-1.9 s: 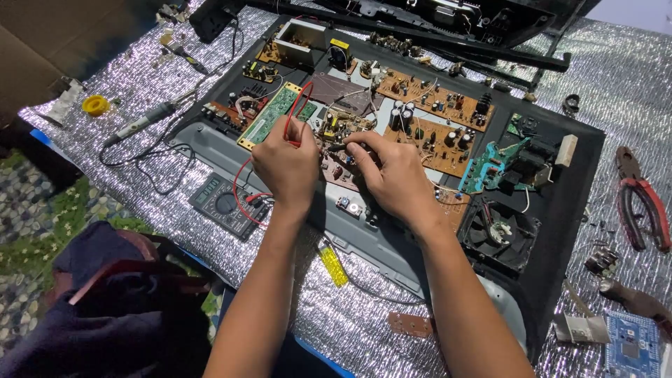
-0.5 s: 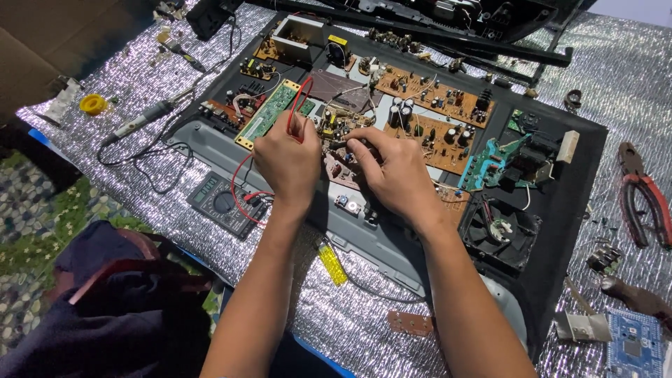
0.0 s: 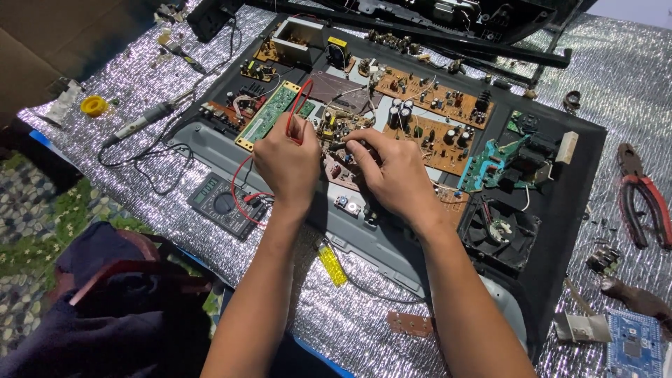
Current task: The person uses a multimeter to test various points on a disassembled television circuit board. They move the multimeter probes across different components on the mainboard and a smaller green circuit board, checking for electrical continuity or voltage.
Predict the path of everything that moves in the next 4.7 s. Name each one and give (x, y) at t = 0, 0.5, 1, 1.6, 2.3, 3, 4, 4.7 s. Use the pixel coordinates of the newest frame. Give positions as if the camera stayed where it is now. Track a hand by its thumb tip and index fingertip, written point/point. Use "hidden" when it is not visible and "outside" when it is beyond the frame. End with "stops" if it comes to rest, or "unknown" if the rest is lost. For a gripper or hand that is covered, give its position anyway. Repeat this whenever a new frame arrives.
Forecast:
left hand: (297, 124)/(300, 150) (298, 123)/(301, 149) (300, 121)/(302, 148) (301, 123)/(304, 147) (303, 125)/(302, 150) (303, 126)/(306, 154) (311, 125)/(310, 152) (312, 126)/(309, 152)

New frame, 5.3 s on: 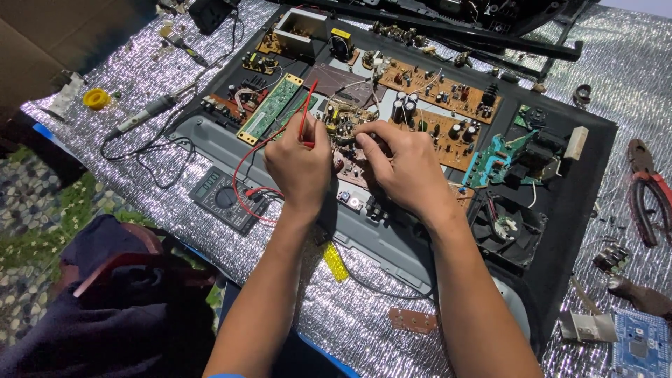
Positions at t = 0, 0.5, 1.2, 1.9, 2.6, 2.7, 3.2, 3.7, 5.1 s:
red multimeter probe: (308, 144) (309, 145) (310, 147) (315, 149) (312, 150) (313, 150) (316, 153) stops
left hand: (313, 120)/(310, 148) (312, 120)/(312, 148) (315, 121)/(316, 148) (321, 122)/(323, 152) (316, 122)/(320, 153) (317, 123)/(320, 152) (320, 125)/(323, 155) stops
right hand: (360, 139)/(350, 134) (364, 137)/(354, 132) (365, 138)/(355, 132) (367, 135)/(356, 131) (369, 136)/(358, 134) (372, 135)/(361, 132) stops

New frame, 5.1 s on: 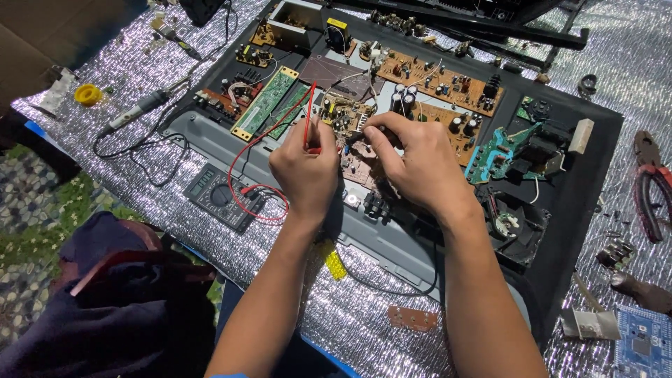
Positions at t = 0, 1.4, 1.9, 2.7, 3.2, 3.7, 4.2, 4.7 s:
red multimeter probe: (314, 151) (324, 158) (325, 159) (326, 160) (325, 160) stops
left hand: (317, 120)/(322, 150) (326, 125)/(331, 160) (326, 126)/(333, 160) (328, 128)/(336, 164) (328, 128)/(336, 163) (323, 129)/(330, 164) (325, 137)/(325, 169) (325, 138)/(323, 169)
right hand: (372, 132)/(362, 130) (378, 131)/(369, 131) (377, 129)/(368, 130) (382, 132)/(373, 132) (382, 131)/(373, 129) (380, 131)/(376, 134) (376, 132)/(372, 138) (376, 134)/(371, 140)

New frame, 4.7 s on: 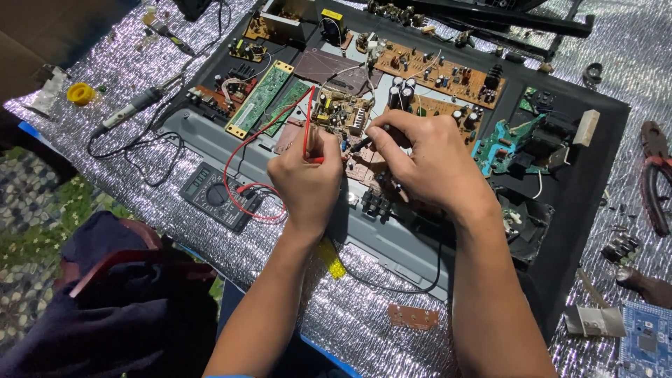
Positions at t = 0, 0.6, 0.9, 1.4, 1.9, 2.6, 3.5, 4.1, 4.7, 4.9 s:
red multimeter probe: (316, 160) (314, 159) (318, 162) (324, 164) (319, 160) (323, 164) (330, 165) (302, 159) stops
black multimeter probe: (363, 142) (365, 142) (372, 137) (373, 144) (372, 143) (375, 142) (375, 142) (361, 148) (353, 154) (352, 155)
left hand: (320, 134)/(318, 167) (318, 133)/(318, 164) (327, 132)/(329, 167) (331, 136)/(330, 172) (327, 133)/(328, 165) (329, 131)/(330, 174) (336, 130)/(338, 170) (305, 131)/(309, 169) stops
right hand: (372, 130)/(368, 136) (374, 131)/(370, 137) (381, 125)/(376, 130) (382, 131)/(377, 138) (382, 130)/(376, 138) (386, 132)/(379, 139) (385, 130)/(378, 137) (368, 138)/(364, 143) (355, 147)/(354, 147) (355, 147)/(355, 147)

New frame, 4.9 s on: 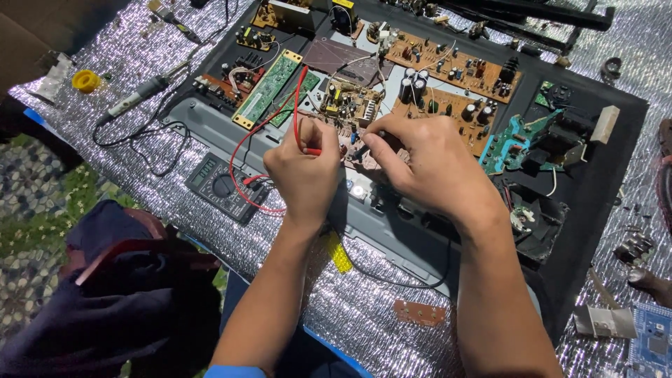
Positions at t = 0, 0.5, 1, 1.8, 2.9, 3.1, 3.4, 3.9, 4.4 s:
red multimeter probe: (313, 151) (310, 150) (310, 143) (332, 139) (295, 133) (300, 124) (296, 106) (294, 98) (262, 98)
black multimeter probe: (363, 148) (400, 120) (392, 118) (384, 123) (381, 103) (374, 100) (363, 96) (343, 79) (333, 88)
left hand: (316, 126)/(316, 159) (320, 112)/(321, 157) (336, 110)/(333, 134) (349, 112)/(351, 138) (305, 103)/(315, 138) (316, 89)/(321, 121) (313, 78)/(313, 108) (307, 71)/(304, 103) (274, 68)/(282, 103)
right hand: (367, 140)/(366, 140) (412, 110)/(403, 117) (404, 109)/(398, 111) (395, 112)/(393, 118) (399, 97)/(389, 95) (392, 99)/(382, 93) (380, 94)/(373, 91) (353, 70)/(351, 68) (341, 80)/(337, 82)

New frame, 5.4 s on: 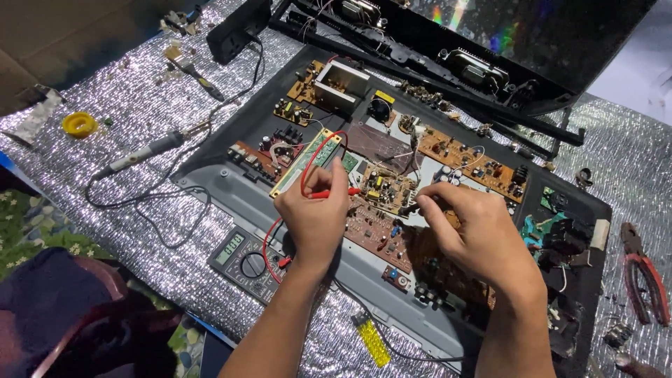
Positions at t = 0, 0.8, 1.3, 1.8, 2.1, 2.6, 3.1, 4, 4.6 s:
red multimeter probe: (324, 194) (323, 195) (322, 194) (323, 195) (324, 194) (325, 195) (326, 195) (333, 197) (350, 202)
black multimeter probe: (414, 206) (396, 200) (394, 197) (398, 197) (395, 198) (391, 197) (390, 194) (416, 189) (411, 198)
left hand: (344, 164)/(348, 201) (343, 165)/(346, 201) (338, 165)/(344, 200) (338, 163)/(347, 199) (340, 163)/(347, 200) (342, 163)/(350, 199) (340, 163)/(344, 197) (344, 169)/(353, 195) (366, 175)/(367, 202)
right hand: (424, 202)/(415, 200) (406, 197)/(396, 195) (403, 195)/(394, 192) (408, 193)/(397, 192) (404, 196)/(396, 193) (400, 194)/(391, 190) (397, 190)/(389, 187) (429, 190)/(424, 187) (422, 194)/(418, 193)

